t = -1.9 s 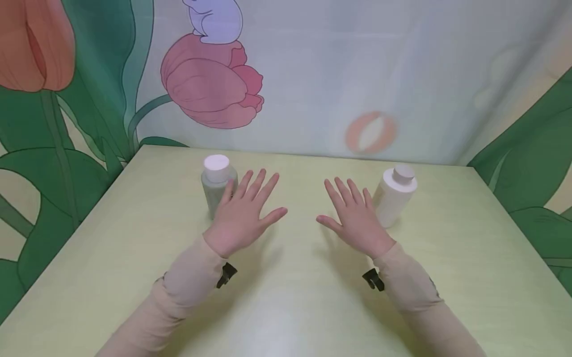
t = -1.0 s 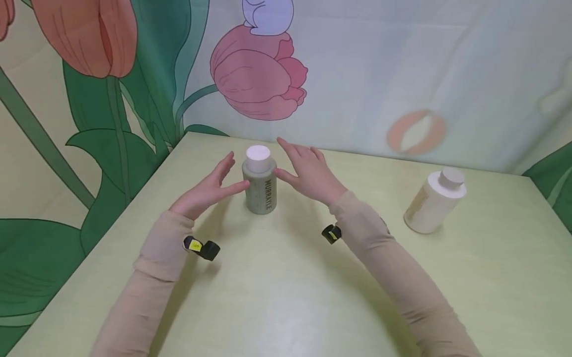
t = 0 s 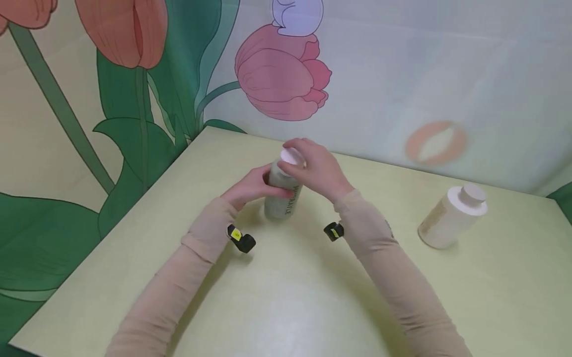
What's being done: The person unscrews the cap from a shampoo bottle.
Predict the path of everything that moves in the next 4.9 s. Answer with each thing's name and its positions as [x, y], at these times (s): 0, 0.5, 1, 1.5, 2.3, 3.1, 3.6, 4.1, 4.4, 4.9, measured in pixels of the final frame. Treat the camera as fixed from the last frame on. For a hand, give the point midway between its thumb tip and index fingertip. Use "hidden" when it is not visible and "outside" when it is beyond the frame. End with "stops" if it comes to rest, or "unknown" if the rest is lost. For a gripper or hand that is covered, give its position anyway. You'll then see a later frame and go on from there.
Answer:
green shampoo bottle: [282, 193] [339, 218] [342, 223] stops
white bottle cap: [291, 159] [367, 196] [369, 212] [372, 212] [372, 218] [373, 222] [373, 218] stops
left hand: [286, 180] [337, 215] [341, 223] [343, 225] stops
right hand: [276, 158] [344, 192] [349, 207] [353, 204] [355, 213] [359, 214] [362, 214] [357, 211] stops

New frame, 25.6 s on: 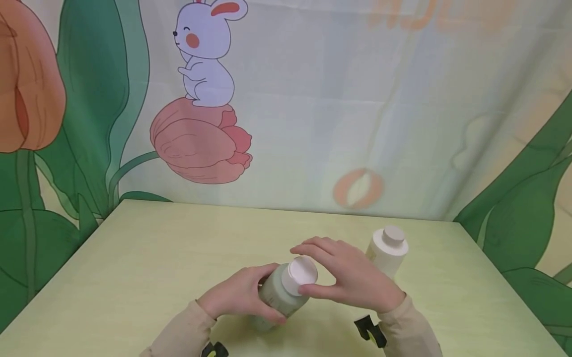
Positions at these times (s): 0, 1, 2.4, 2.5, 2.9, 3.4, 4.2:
green shampoo bottle: [280, 295] [281, 298] [180, 289] [178, 293] [175, 299] stops
white bottle cap: [301, 273] [305, 283] [251, 304] [249, 310] [251, 319] [256, 323] [256, 323]
left hand: [282, 285] [284, 287] [191, 266] [190, 269] [186, 274] [169, 247] [321, 225]
right hand: [289, 262] [295, 273] [245, 294] [244, 298] [247, 305] [255, 290] [388, 225]

